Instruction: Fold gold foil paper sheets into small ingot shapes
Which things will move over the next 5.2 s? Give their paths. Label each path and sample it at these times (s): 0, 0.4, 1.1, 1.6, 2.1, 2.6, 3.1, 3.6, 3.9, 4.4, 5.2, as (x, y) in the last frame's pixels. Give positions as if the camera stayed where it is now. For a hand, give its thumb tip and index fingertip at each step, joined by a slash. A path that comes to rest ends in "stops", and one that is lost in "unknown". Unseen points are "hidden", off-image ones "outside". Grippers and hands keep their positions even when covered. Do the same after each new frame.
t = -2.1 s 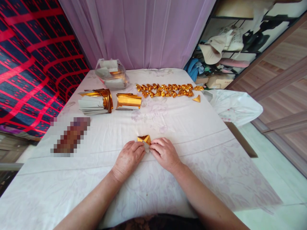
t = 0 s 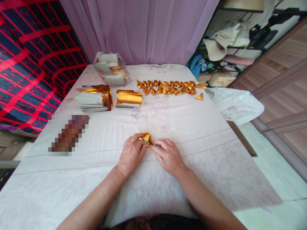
left hand: (145, 144)/(145, 146) (145, 144)/(144, 147) (145, 144)/(144, 147) (145, 144)/(143, 147) (145, 144)/(143, 147) (146, 144)/(144, 146) (145, 144)/(144, 146) (144, 145)/(143, 146) (142, 145)/(143, 147) (141, 146)/(143, 147) (130, 142)/(137, 139)

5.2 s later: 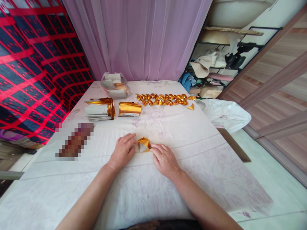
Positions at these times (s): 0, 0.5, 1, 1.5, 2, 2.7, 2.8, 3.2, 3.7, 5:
left hand: (131, 148)/(137, 145) (136, 150)/(141, 147) (141, 151)/(143, 149) (143, 154)/(144, 149) (142, 150)/(143, 148) (143, 150)/(144, 151) (143, 150)/(143, 151) (142, 149)/(139, 152) (141, 148)/(139, 152) (140, 149)/(145, 145)
right hand: (155, 154)/(149, 152) (152, 153)/(148, 150) (150, 153)/(147, 150) (150, 151)/(147, 150) (151, 149)/(149, 149) (152, 148)/(150, 150) (152, 147)/(151, 150) (152, 147)/(153, 150) (151, 145)/(153, 148) (151, 148)/(146, 144)

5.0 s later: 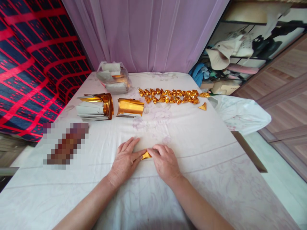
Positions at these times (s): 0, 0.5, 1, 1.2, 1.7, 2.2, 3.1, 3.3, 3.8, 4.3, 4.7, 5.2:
folded gold foil ingot: (146, 155) (145, 154) (146, 154) (148, 153) (146, 154) (146, 153) (146, 155) (146, 155) (148, 148) (148, 129) stops
left hand: (140, 156)/(146, 151) (140, 155)/(144, 150) (140, 155)/(143, 154) (140, 154)/(143, 153) (140, 155)/(143, 153) (142, 155)/(144, 152) (140, 160)/(143, 156) (141, 158)/(143, 157) (141, 147)/(140, 149) (143, 128)/(144, 127) (141, 129)/(142, 127) (142, 130)/(142, 130)
right hand: (152, 154)/(147, 149) (153, 155)/(147, 150) (152, 156)/(149, 154) (146, 154)/(150, 154) (152, 152)/(153, 154) (151, 153)/(147, 151) (155, 157)/(151, 155) (154, 157)/(152, 156) (156, 146)/(152, 149) (154, 129)/(151, 129) stops

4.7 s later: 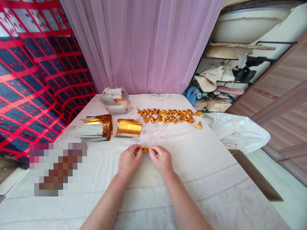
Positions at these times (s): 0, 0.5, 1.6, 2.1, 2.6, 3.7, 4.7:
left hand: (139, 150)/(141, 147) (140, 151)/(141, 151) (140, 151)/(141, 154) stops

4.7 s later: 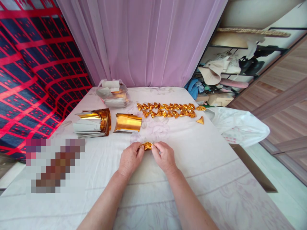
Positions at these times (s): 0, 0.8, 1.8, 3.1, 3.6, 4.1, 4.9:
folded gold foil ingot: (148, 146) (149, 146) (193, 122) (194, 122) (194, 119) stops
left hand: (141, 147)/(143, 151) (143, 148)/(143, 146) (139, 142)/(140, 142) stops
right hand: (154, 145)/(153, 151) (155, 145)/(153, 147) (190, 123)/(188, 126) (192, 122)/(191, 125) unknown

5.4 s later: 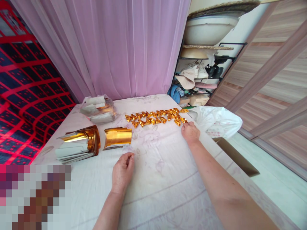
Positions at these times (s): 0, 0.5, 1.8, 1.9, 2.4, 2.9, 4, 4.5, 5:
flat gold foil sheet: (118, 136) (118, 136) (118, 136) (118, 136) (118, 136) (118, 136) (151, 142) (156, 145) (153, 154)
left hand: (132, 157)/(133, 156) (132, 157)/(134, 156) (132, 156)/(133, 156) (132, 157)/(133, 156) (131, 156)/(133, 155) (123, 152)/(127, 156) (126, 153)/(129, 155) (143, 165)/(145, 153) (138, 164)/(146, 155)
right hand: (183, 126)/(182, 125) (179, 127)/(179, 121) (180, 128)/(180, 127) (179, 129)/(179, 127) (167, 134)/(165, 133) (136, 134)/(135, 129) (164, 140)/(163, 142) (166, 147)/(167, 151) (165, 152)/(165, 155)

